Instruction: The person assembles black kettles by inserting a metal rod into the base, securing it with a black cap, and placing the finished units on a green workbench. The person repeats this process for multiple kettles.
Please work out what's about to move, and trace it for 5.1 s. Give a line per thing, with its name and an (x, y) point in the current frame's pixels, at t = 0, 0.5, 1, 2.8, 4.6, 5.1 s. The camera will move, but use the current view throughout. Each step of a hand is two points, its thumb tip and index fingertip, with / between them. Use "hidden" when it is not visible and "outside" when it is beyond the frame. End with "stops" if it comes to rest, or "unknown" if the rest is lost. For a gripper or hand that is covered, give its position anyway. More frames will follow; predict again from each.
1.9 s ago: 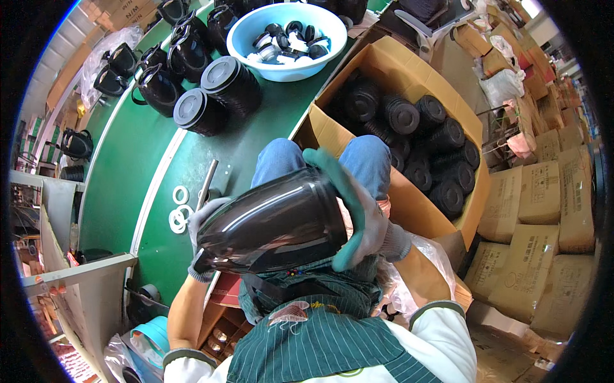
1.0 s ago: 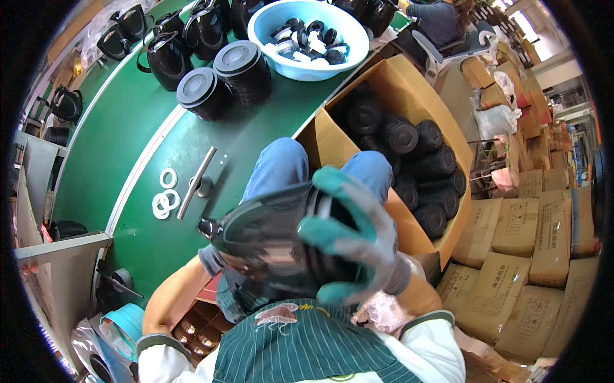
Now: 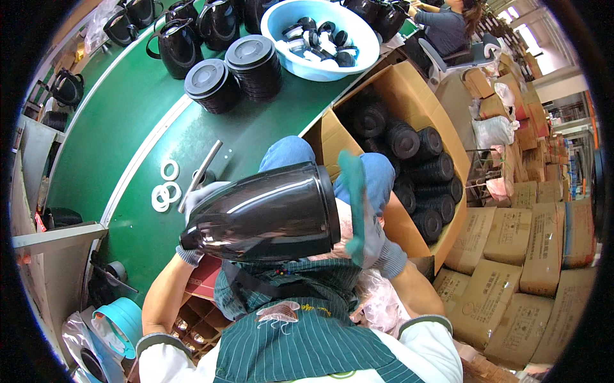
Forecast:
black kettle: (259, 214) (271, 222) (286, 213) (288, 252) stops
metal T-handle wrench: (201, 175) (201, 175) (201, 175) (327, 206) (320, 184) (318, 224)
black round base cap: (330, 206) (339, 221) (358, 204) (305, 240) stops
left hand: (225, 200)/(227, 191) (242, 212)/(244, 196) (258, 212)/(258, 179) (297, 244)/(300, 201) (324, 215)/(295, 194) (297, 240)/(307, 203)
right hand: (340, 248)/(336, 167) (339, 267)/(339, 170) (368, 196)/(340, 172) (346, 166)/(321, 152) (320, 151)/(314, 159) (362, 207)/(353, 227)

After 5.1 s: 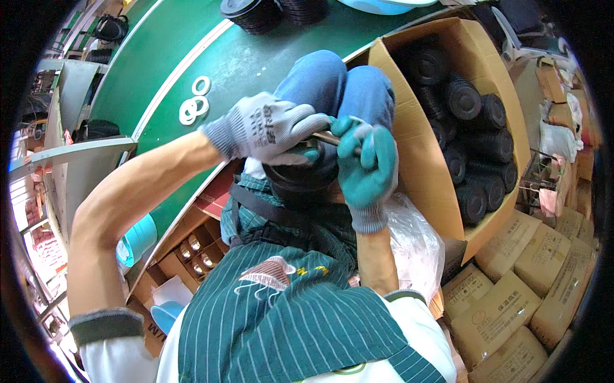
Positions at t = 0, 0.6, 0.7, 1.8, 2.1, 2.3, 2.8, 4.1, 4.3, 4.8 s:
black kettle: (299, 182) (316, 172) (320, 170) outside outside stops
black kettle: (99, 129) (99, 129) (99, 129) (99, 129) (99, 129) (99, 129) (124, 59) (217, 97) (226, 106) (234, 112)
metal T-handle wrench: (321, 137) (233, 72) (241, 87) stops
black round base cap: (301, 165) (310, 151) (308, 152) hidden hidden hidden hidden hidden hidden hidden
black round base cap: hidden hidden hidden outside outside outside outside outside outside (225, 45)
left hand: (304, 160)/(324, 119) (243, 87)/(234, 69) (245, 96)/(235, 77) outside (158, 23)/(142, 18) (110, 98)/(92, 105) (122, 88)/(117, 75) (214, 113)/(224, 95) (217, 116)/(227, 101) (215, 109)/(232, 97)
right hand: (386, 131)/(371, 156) (295, 193)/(322, 134) (298, 197)/(317, 143) (339, 60)/(297, 60) (344, 57)/(301, 60) (343, 54)/(300, 55) (269, 58)/(260, 45) (266, 2)/outside (289, 0)/outside (225, 125)/(219, 17)

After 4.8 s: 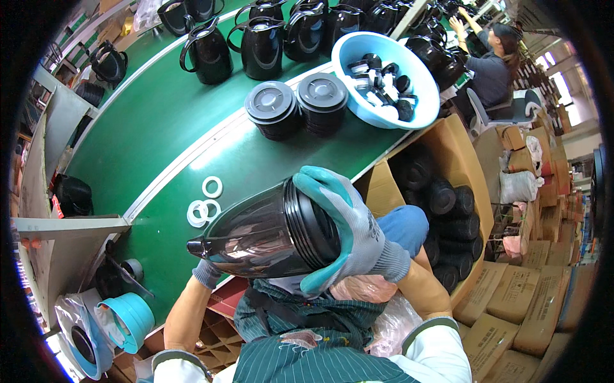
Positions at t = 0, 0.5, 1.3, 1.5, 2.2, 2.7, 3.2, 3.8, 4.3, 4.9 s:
black kettle: (261, 235) (306, 282) (327, 269) (318, 267) (322, 268) (318, 263) (316, 257) (311, 275) (380, 273) (385, 283)
black round base cap: (317, 225) (379, 310) (394, 269) (403, 284) (380, 259) (384, 253) (387, 255) (391, 297) hidden hidden
left hand: (244, 232)/(257, 218) (269, 253)/(288, 244) (281, 243)/(283, 222) (270, 229)/(281, 219) (293, 256)/(300, 234) (284, 259)/(289, 242) (276, 244)/(280, 225) (269, 254)/(279, 244) (352, 312)/(369, 251) (316, 304)/(329, 268)
right hand: (306, 290)/(302, 179) (341, 348)/(372, 305) (394, 260)/(389, 222) (377, 304)/(399, 246) (374, 261)/(372, 232) (376, 269)/(364, 231) (375, 267)/(362, 233) (376, 336)/(387, 257) (418, 265)/(405, 240) (434, 266)/(409, 238)

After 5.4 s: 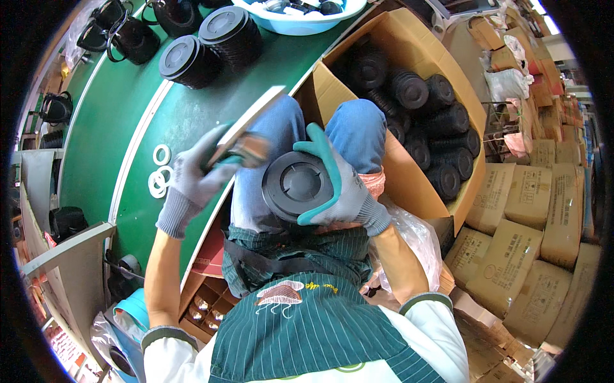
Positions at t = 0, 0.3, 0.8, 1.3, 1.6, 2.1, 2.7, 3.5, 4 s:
black kettle: (299, 191) (293, 211) (293, 211) (293, 211) (293, 211) (293, 211) (293, 211) (319, 168) (124, 96)
metal T-handle wrench: (244, 132) (304, 174) (303, 185) (298, 175) (301, 179) (284, 190) (294, 178) (181, 150) (181, 150)
black round base cap: (298, 184) (294, 201) (294, 201) (294, 201) (294, 201) (294, 201) (294, 201) hidden hidden
left hand: (234, 168)/(230, 133) (277, 205)/(294, 161) (273, 166)/(285, 145) (339, 138)/(349, 132) (403, 168)/(404, 165) (293, 182)/(277, 163) (288, 204)/(299, 161) (209, 195)/(181, 162) (119, 135)/(96, 126)
right hand: (302, 223)/(312, 133) (397, 142)/(345, 110) (376, 173)/(350, 203) (299, 287)/(304, 265) (243, 272)/(253, 249) (410, 117)/(374, 103) (355, 166)/(345, 184) (375, 174)/(365, 126) (236, 90)/(210, 112)

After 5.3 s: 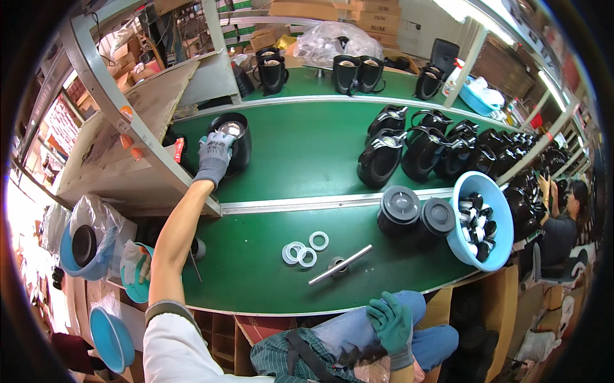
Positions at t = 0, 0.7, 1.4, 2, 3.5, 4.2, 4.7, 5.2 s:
black kettle: (231, 142) (372, 312) (325, 274) (335, 297) (367, 346) (363, 343) (371, 344) (374, 337)
black round base cap: (438, 215) (438, 215) (438, 215) (409, 311) (427, 379) (403, 362) (422, 370) (430, 360)
left hand: (227, 152)/(229, 141) (310, 304)/(339, 287) (318, 279)/(329, 274) (329, 296)/(342, 292) (352, 320)/(362, 308) (362, 330)/(377, 319) (362, 318)/(376, 305) (366, 315)/(376, 301)
right hand: (407, 307)/(386, 295) (387, 344)/(407, 324) (419, 236)/(442, 191) (378, 351)/(421, 281) outside/(442, 362) (414, 345)/(412, 327) outside/(450, 347) outside/(430, 360)

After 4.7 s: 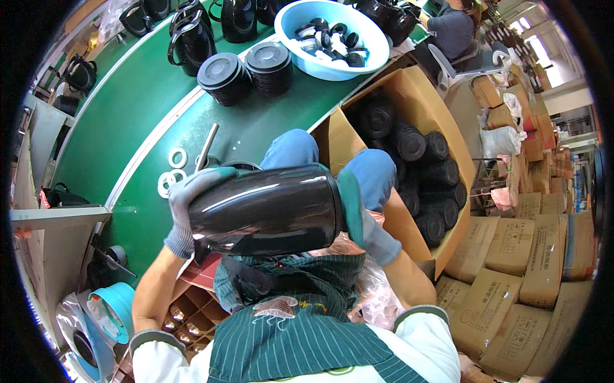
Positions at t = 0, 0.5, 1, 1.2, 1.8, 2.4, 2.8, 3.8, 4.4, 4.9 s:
black kettle: (264, 211) (268, 202) (325, 198) (348, 210) (299, 224) (296, 241) stops
metal T-handle wrench: (205, 150) (205, 150) (205, 150) (205, 150) (196, 154) (308, 203) (305, 217) (314, 200) (295, 223) (299, 174)
black round base cap: (336, 204) (347, 186) (329, 198) (322, 202) (304, 214) (305, 230) stops
left hand: (223, 192)/(226, 170) (225, 186)/(226, 165) (298, 246)/(304, 156) (318, 267)/(336, 169) (208, 168)/(189, 149) (291, 223)/(308, 186) (307, 216)/(302, 188) (377, 189)/(375, 194) (305, 214)/(285, 206) (316, 211)/(294, 181)
right hand: (336, 245)/(340, 155) (341, 247)/(338, 186) (352, 192)/(344, 168) (362, 200)/(352, 181) (300, 232)/(308, 182) (387, 180)/(353, 160) (360, 190)/(333, 194) (271, 284)/(276, 276) (403, 168)/(369, 146) (332, 143)/(335, 164)

